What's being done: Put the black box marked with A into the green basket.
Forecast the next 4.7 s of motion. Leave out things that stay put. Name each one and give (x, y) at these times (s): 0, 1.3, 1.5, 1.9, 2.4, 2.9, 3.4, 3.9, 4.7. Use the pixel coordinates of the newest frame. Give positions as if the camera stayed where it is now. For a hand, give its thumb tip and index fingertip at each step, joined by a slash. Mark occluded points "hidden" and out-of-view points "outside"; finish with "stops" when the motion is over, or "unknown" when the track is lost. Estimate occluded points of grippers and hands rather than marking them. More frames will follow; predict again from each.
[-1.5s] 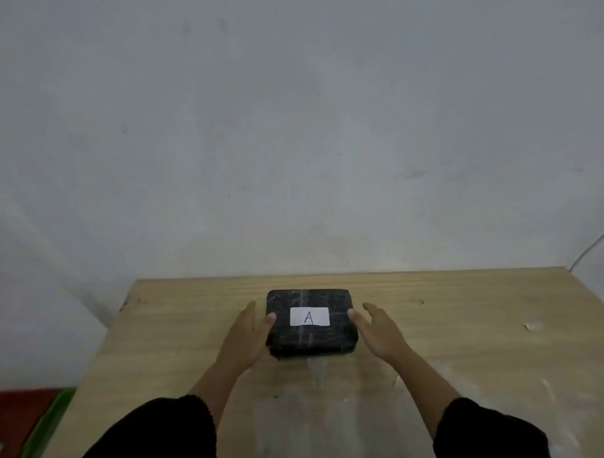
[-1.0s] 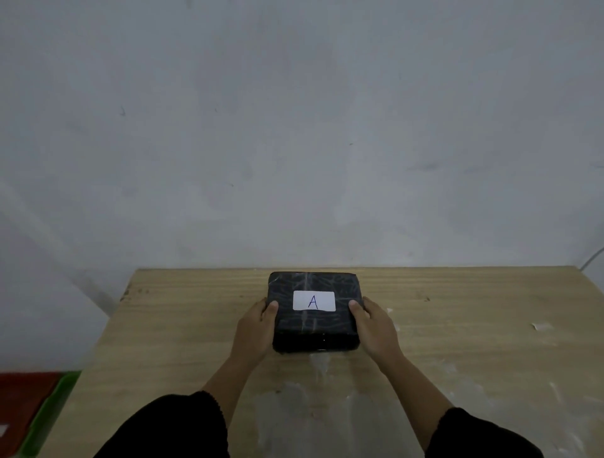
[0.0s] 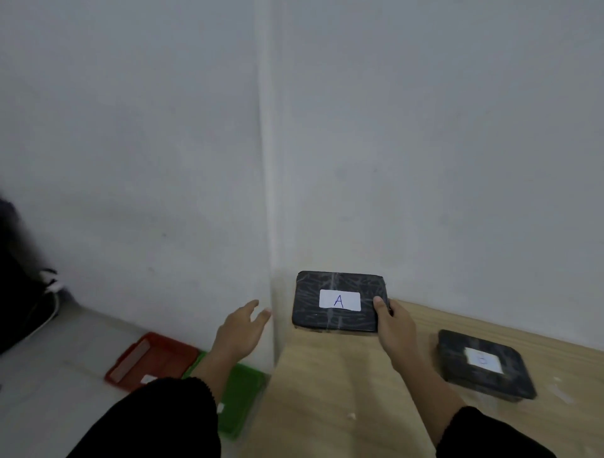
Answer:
black box marked A: (340, 301) (181, 275) (177, 284) (188, 310) (210, 364) (215, 379) (214, 379) (214, 377) (210, 374)
left hand: (269, 305)/(258, 296) (112, 274)/(121, 267) (114, 275)/(123, 270) (134, 304)/(141, 300) (169, 360)/(174, 351) (186, 377)/(193, 363) (186, 377)/(193, 364) (186, 377)/(193, 364) (165, 334)/(172, 332)
right hand: (378, 296)/(370, 309) (203, 271)/(206, 279) (196, 283)/(202, 289) (205, 311)/(210, 316) (223, 365)/(228, 367) (227, 380)/(234, 383) (225, 380)/(231, 381) (220, 379)/(236, 380) (199, 343)/(208, 349)

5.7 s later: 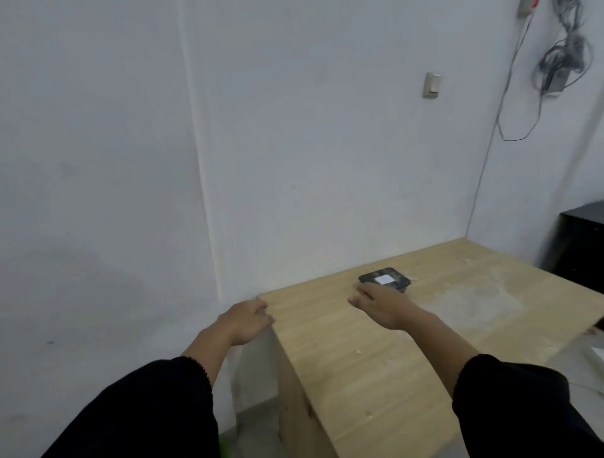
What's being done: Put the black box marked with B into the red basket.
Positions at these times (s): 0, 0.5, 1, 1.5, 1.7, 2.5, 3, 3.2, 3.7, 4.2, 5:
black box marked B: (384, 280) (384, 280) (384, 280) (384, 280) (382, 283) (380, 268) (355, 291) (317, 313) (185, 383) (21, 414) outside
left hand: (274, 316)/(267, 303) (354, 282)/(343, 273) (373, 272)/(356, 265) (371, 281)/(353, 283) (368, 285)/(360, 292) (364, 275)/(360, 272) (340, 304)/(331, 305) (297, 336)/(279, 341) outside outside outside
right hand: (347, 295)/(356, 285) (422, 267)/(423, 265) (418, 253)/(416, 252) (402, 271)/(399, 269) (398, 276)/(395, 278) (392, 261)/(390, 260) (366, 276)/(356, 276) (334, 293)/(325, 292) (214, 352)/(212, 349) (64, 380)/(76, 371) outside/(25, 403)

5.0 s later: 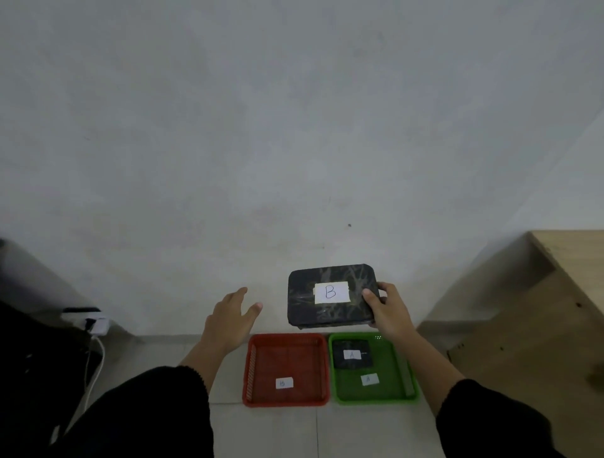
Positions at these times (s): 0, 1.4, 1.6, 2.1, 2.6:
black box marked B: (331, 296) (287, 356) (285, 355) (274, 356) (272, 356)
left hand: (258, 301)/(244, 286) (253, 359)/(250, 348) (253, 360)/(252, 348) stops
right hand: (364, 289)/(374, 284) (300, 355)/(303, 354) (298, 355)/(301, 353) (287, 354)/(289, 352) (289, 357)/(293, 353)

